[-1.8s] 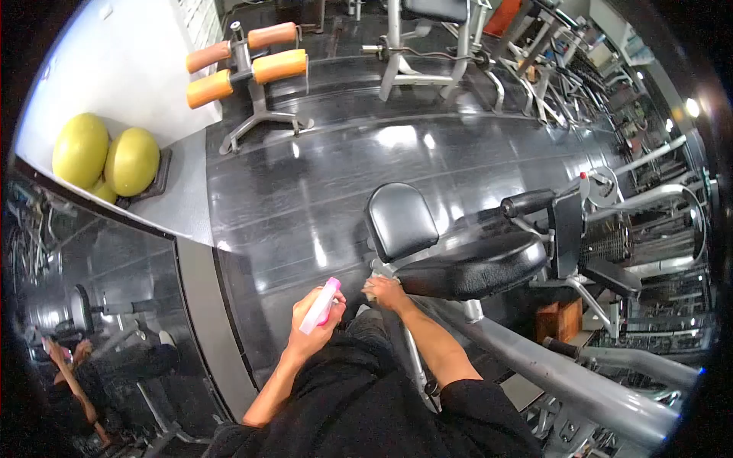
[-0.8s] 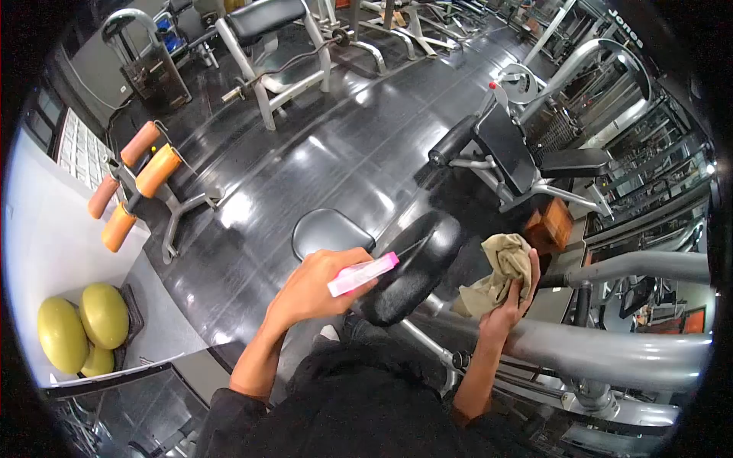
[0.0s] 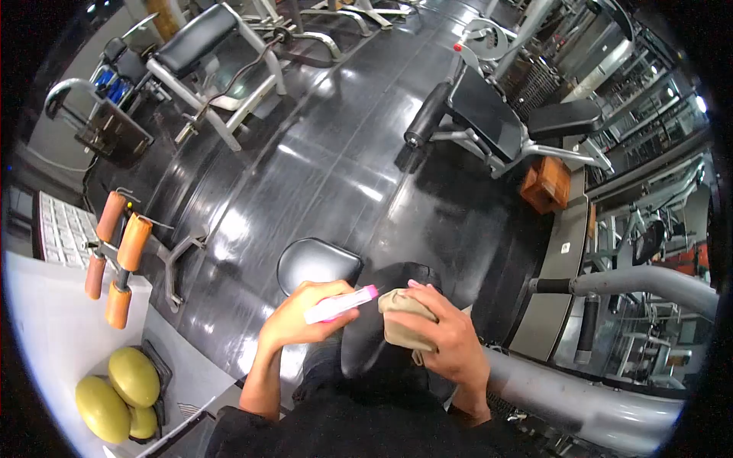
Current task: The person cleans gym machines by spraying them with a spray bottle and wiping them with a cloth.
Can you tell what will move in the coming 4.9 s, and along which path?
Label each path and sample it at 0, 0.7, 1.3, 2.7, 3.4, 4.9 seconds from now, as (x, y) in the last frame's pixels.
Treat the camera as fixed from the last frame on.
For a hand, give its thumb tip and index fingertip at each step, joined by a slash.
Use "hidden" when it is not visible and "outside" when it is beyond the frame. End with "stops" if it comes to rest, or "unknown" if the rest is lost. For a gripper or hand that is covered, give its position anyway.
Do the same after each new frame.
clear spray bottle with pink nozzle: (339, 305) (307, 307) (286, 343) (252, 365) (254, 366) (356, 418)
beige cleaning cloth: (407, 319) (389, 263) (382, 268) (329, 367) (270, 335) (361, 306)
left hand: (355, 317)/(355, 304) (324, 318)/(324, 303) (306, 345)/(301, 336) (269, 376)/(269, 365) (275, 361)/(284, 352) (357, 301)/(364, 276)
right hand: (412, 336)/(390, 313) (393, 268)/(378, 257) (381, 267)/(376, 262) (345, 381)/(317, 359) (278, 407)/(267, 372) (344, 410)/(358, 407)

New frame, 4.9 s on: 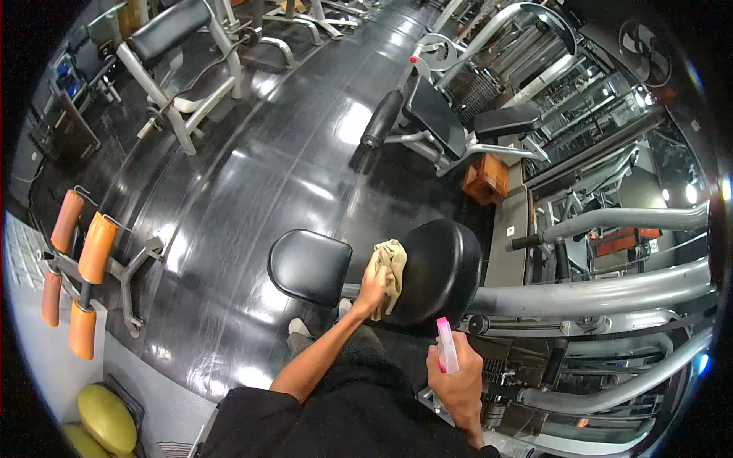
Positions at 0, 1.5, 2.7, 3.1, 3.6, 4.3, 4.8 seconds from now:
beige cleaning cloth: (388, 273) (414, 289) (439, 253) (438, 229) (409, 308) (412, 266) (411, 238)
left hand: (386, 267)/(385, 246) (417, 301)/(425, 276) (434, 269)/(446, 248) (437, 244)/(443, 222) (407, 327)/(421, 305) (414, 279)/(420, 262) (414, 246)/(413, 230)
right hand: (433, 348)/(444, 341) (471, 319)/(469, 312) (479, 330)/(473, 314) (477, 330)/(472, 312) stops

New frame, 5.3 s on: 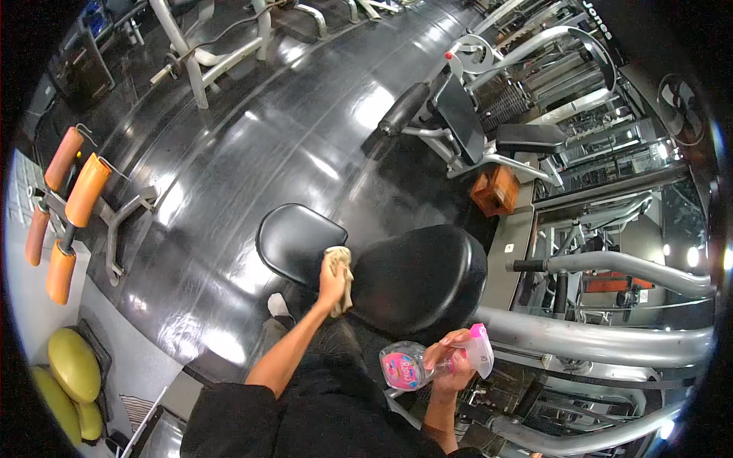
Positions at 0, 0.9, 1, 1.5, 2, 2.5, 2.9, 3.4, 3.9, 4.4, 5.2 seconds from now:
clear spray bottle with pink nozzle: (420, 364) (419, 365) (418, 364) (420, 363) (421, 364) (419, 364) (415, 370) (399, 362) (387, 350) (406, 368) (423, 372)
beige cleaning cloth: (340, 269) (404, 231) (387, 267) (391, 236) (364, 282) (373, 255) (356, 284) (363, 270) (366, 272) (387, 261) (388, 243)
left hand: (340, 262)/(341, 254) (405, 241)/(410, 229) (381, 281)/(388, 264) (392, 241)/(389, 229) (366, 292)/(368, 277) (376, 261)/(372, 249) (362, 285)/(362, 273) (361, 262)/(362, 257) (365, 267)/(367, 259) (390, 269)/(388, 253) (391, 248)/(389, 235)
right hand: (457, 356)/(454, 335) (453, 357)/(453, 337) (453, 357)/(452, 336) (455, 354)/(453, 332) (457, 351)/(451, 331) (450, 343)/(445, 326) (424, 343)/(423, 332) (386, 350)/(393, 350) (375, 335)/(382, 336) (422, 342)/(426, 333) (451, 349)/(437, 342)

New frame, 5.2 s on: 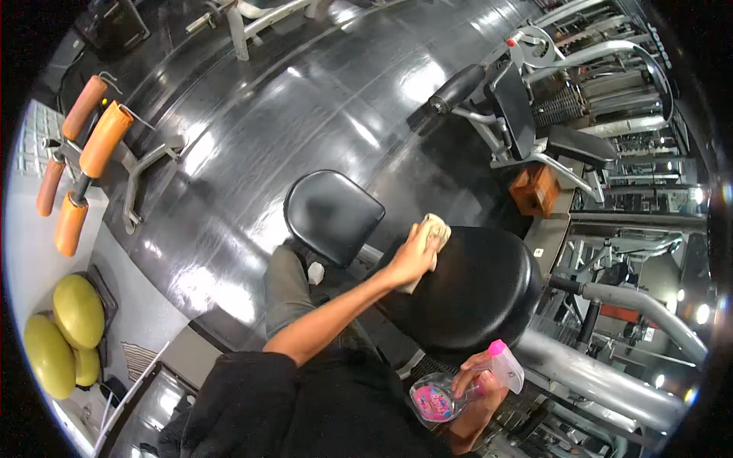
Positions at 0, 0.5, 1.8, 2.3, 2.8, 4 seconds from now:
beige cleaning cloth: (433, 234) (383, 280) (355, 295) (367, 290) (463, 220) (398, 226)
left hand: (436, 240)/(436, 225) (380, 292)/(386, 277) (351, 285)/(352, 282) (369, 292)/(362, 281) (464, 219)/(467, 212) (404, 226)/(406, 223)
right hand: (487, 374)/(471, 360) (483, 374)/(474, 354) (481, 373)/(479, 351) (482, 373)/(472, 357) (486, 379)/(477, 361) (478, 391)/(470, 368)

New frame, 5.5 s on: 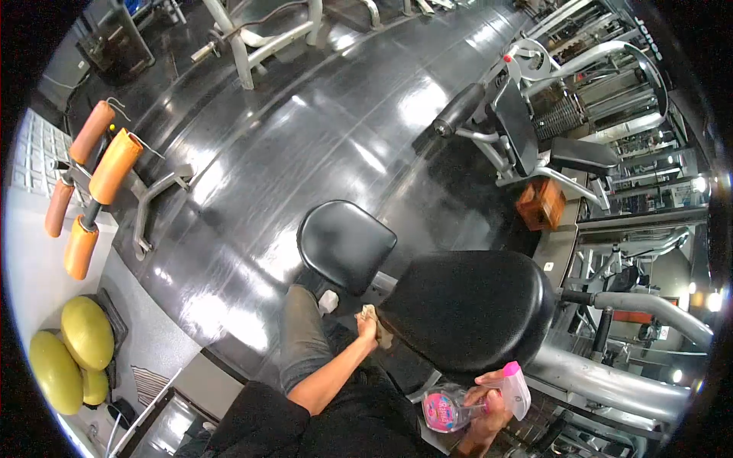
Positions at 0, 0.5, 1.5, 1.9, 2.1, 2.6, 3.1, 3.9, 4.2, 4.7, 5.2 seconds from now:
clear spray bottle with pink nozzle: (464, 404) (444, 387) (321, 371) (316, 379) (296, 358) (267, 327) (269, 292) (292, 290) (304, 299) (279, 291) (267, 299)
beige cleaning cloth: (371, 318) (383, 334) (341, 339) (356, 302) (388, 292) (370, 307) (365, 321) (355, 337) (351, 336) (360, 303) (370, 246)
left hand: (369, 307)/(372, 309) (383, 321)/(389, 317) (345, 369)/(336, 338) (335, 369)/(322, 343) (314, 362)/(307, 329) (284, 325)/(280, 305) (279, 299)/(277, 289) (303, 292)/(295, 289) (311, 302)/(304, 297) (289, 291)/(281, 289) (278, 299)/(276, 295)
right hand: (492, 395)/(487, 375) (435, 377)/(442, 369) (352, 362)/(361, 306) (363, 317)/(364, 299) (390, 309)/(398, 290) (378, 319)/(381, 306) (373, 327)/(374, 320) (364, 345)/(368, 337) (359, 342)/(364, 336) (367, 303)/(377, 303) (363, 253)/(380, 246)

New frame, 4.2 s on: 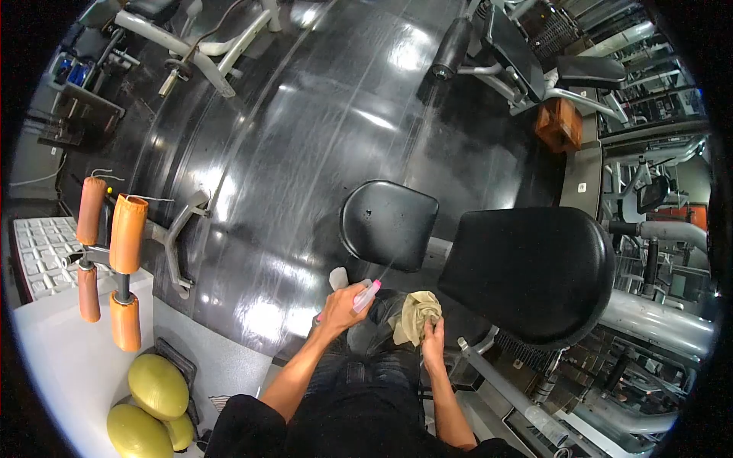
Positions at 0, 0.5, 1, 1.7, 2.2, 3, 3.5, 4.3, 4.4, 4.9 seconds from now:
clear spray bottle with pink nozzle: (365, 297) (339, 296) (329, 307) (325, 304) (313, 308) (315, 311) (316, 315) (318, 319) stops
beige cleaning cloth: (418, 315) (418, 280) (413, 219) (361, 221) (352, 200) (340, 231) (365, 180) (360, 216) (356, 248) (391, 184)
left hand: (373, 298)/(365, 294) (348, 293)/(340, 293) (340, 304)/(336, 300) (338, 300)/(333, 290) (325, 305)/(320, 295) (326, 307)/(321, 297) (328, 310)/(323, 301) (331, 314)/(326, 305) (332, 314)/(327, 304) (326, 316)/(321, 307)
right hand: (429, 319)/(430, 311) (426, 278)/(435, 275) (408, 228)/(423, 217) (366, 234)/(353, 220) (362, 206)/(348, 198) (352, 242)/(333, 237) (374, 189)/(368, 171) (372, 232)/(358, 214) (373, 251)/(355, 245) (395, 200)/(398, 180)

